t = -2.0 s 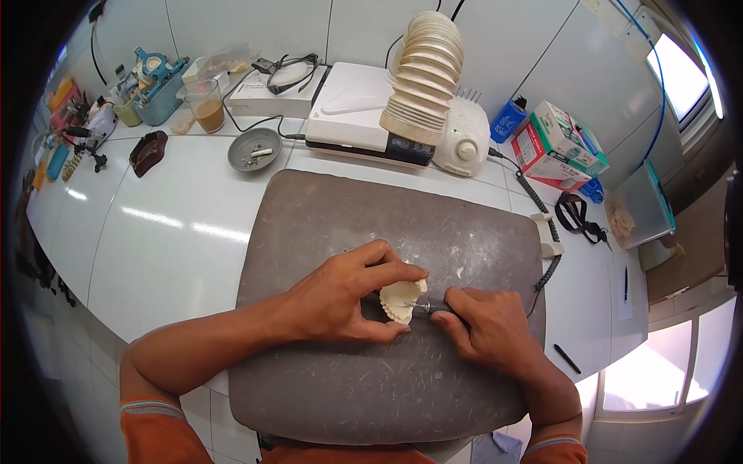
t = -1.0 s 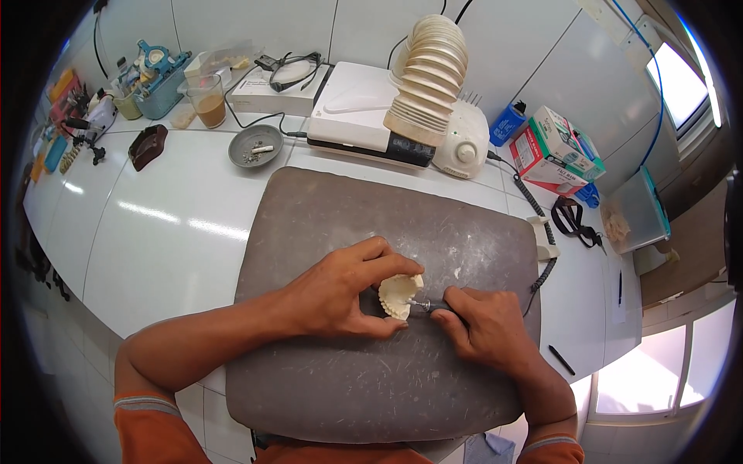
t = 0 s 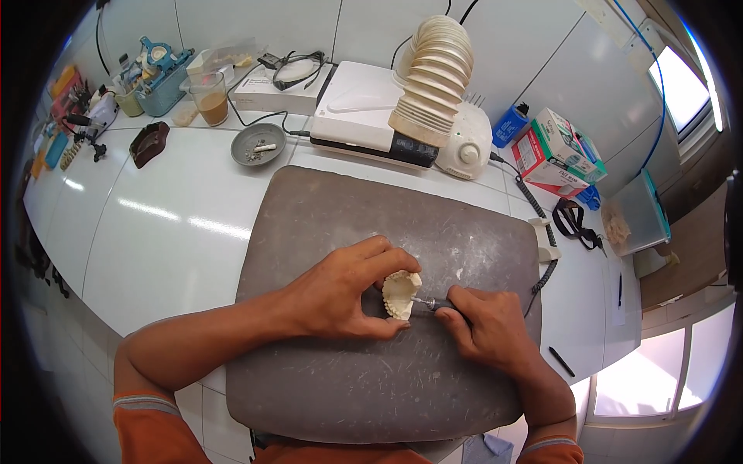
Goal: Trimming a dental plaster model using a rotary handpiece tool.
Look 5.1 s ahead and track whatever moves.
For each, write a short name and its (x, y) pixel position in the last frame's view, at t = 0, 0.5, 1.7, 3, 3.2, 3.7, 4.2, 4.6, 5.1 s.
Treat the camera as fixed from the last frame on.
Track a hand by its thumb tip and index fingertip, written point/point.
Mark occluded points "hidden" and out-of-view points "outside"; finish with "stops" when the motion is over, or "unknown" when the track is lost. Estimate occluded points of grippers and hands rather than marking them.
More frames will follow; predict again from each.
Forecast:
dark gray rotary handpiece: (443, 304) (442, 305) (443, 303) (445, 302) (445, 301) (454, 289) (446, 299) stops
left hand: (396, 326)/(416, 269) (395, 325)/(416, 270) (399, 324)/(422, 266) (398, 323)/(413, 270) (396, 323)/(414, 269) (407, 323)/(409, 267) (415, 335)/(407, 278) (408, 328)/(411, 272) (412, 326)/(411, 273)
right hand: (435, 313)/(460, 313) (435, 314)/(461, 314) (436, 311)/(460, 310) (437, 309)/(460, 309) (437, 308)/(461, 310) (442, 295)/(460, 298) (432, 310)/(458, 306) stops

